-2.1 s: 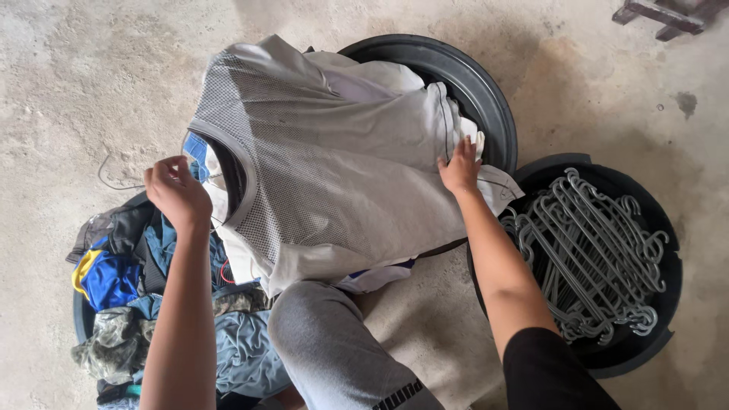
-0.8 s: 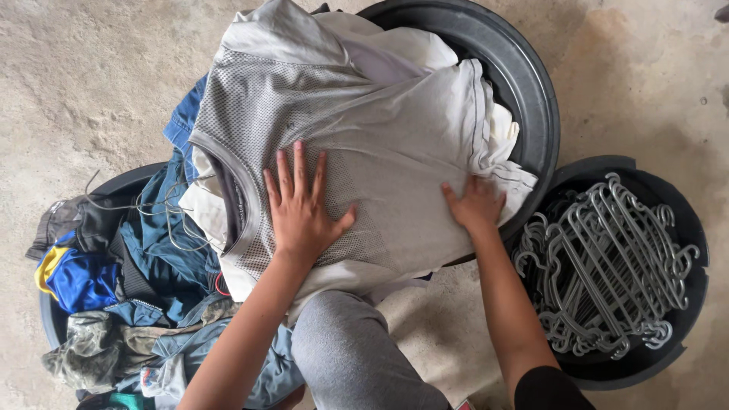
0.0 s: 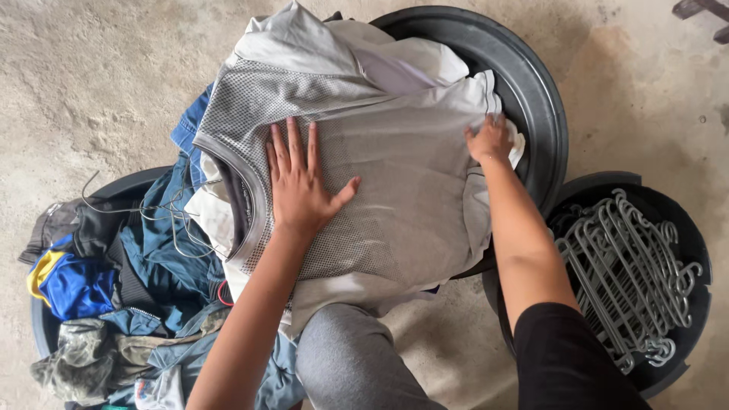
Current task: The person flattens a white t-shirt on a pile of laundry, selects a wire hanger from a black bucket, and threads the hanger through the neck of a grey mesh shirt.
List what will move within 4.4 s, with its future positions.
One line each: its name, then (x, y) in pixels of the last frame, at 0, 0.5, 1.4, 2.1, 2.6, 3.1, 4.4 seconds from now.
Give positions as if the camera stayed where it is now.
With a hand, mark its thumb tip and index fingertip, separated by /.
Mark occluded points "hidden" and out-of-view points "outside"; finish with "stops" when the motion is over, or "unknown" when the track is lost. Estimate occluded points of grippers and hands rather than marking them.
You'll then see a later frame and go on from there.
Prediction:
left hand: (359, 179)/(307, 124) (277, 70)/(272, 66) (353, 169)/(317, 120) (367, 193)/(338, 139) (369, 169)/(338, 125) (365, 173)/(316, 125) (367, 205)/(334, 153)
right hand: (465, 129)/(490, 112) (422, 89)/(421, 88) (462, 167)/(476, 152) (444, 167)/(465, 154) (354, 155)/(358, 119) (441, 140)/(462, 117) (405, 187)/(414, 158)

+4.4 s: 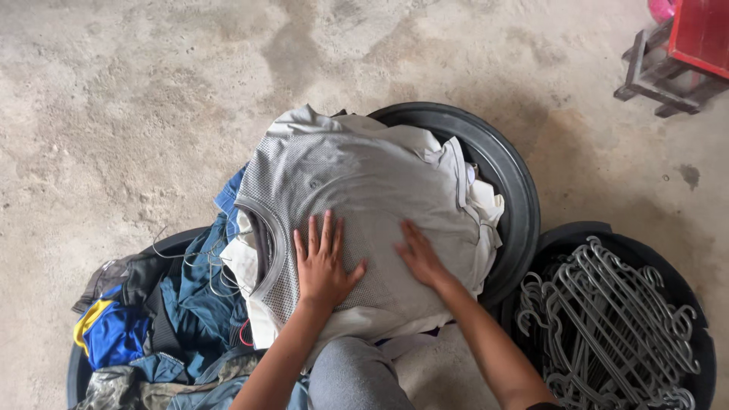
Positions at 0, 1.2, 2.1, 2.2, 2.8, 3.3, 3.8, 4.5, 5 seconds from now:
left hand: (365, 261)/(337, 217) (378, 250)/(344, 206) (377, 245)/(344, 200) (377, 246)/(346, 199) (374, 249)/(344, 207) (370, 247)/(344, 207) (369, 248)/(344, 205) (350, 241)/(330, 201) (154, 352)/(101, 328)
right hand: (399, 248)/(405, 223) (427, 223)/(446, 211) (419, 157)/(437, 137) (397, 202)/(406, 176) (386, 233)/(396, 209) (443, 237)/(461, 228) (380, 238)/(386, 212) (402, 212)/(414, 198) (190, 310)/(187, 268)

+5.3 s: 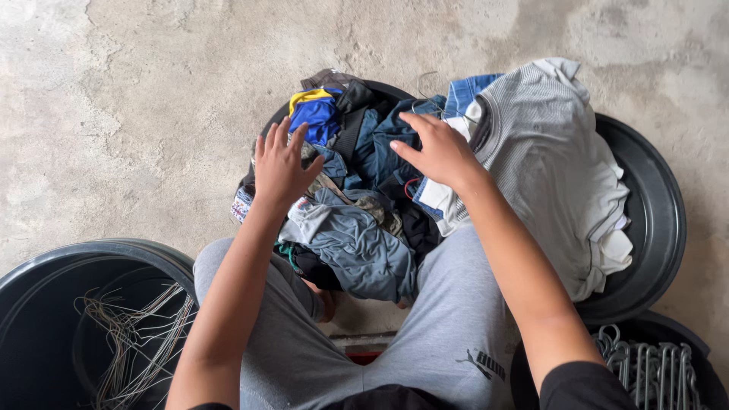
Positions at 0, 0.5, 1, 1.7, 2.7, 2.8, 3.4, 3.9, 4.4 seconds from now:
blue-grey garment: (362, 253) (362, 253) (362, 253) (372, 264) (370, 142) (364, 143) (394, 150) (379, 94) (292, 117)
camouflage garment: (370, 207) (370, 207) (370, 207) (370, 207) (370, 207) (370, 207) (370, 207) (370, 207) (355, 234)
left hand: (322, 159)/(303, 123) (328, 173)/(305, 142) (335, 227)/(322, 190) (372, 255)/(377, 227) (346, 143)/(329, 134) (333, 131)/(316, 127) (341, 149)/(327, 127) (344, 147)/(356, 130) (322, 134)/(317, 123)
right hand: (394, 144)/(404, 113) (370, 162)/(378, 131) (366, 172)/(373, 142) (366, 173)/(373, 143) (419, 128)/(402, 107) (414, 121)/(406, 99) (441, 101)/(423, 93) (493, 37)/(461, 6) (358, 234)/(354, 205)

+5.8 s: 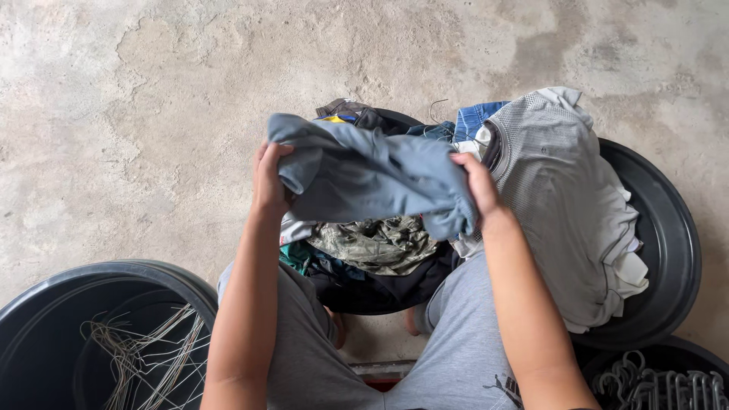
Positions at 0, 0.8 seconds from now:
blue-grey garment: (376, 177) (389, 205)
left hand: (285, 146)/(294, 135) (356, 190)/(360, 166)
right hand: (457, 150)/(428, 160) (441, 157)/(430, 145)

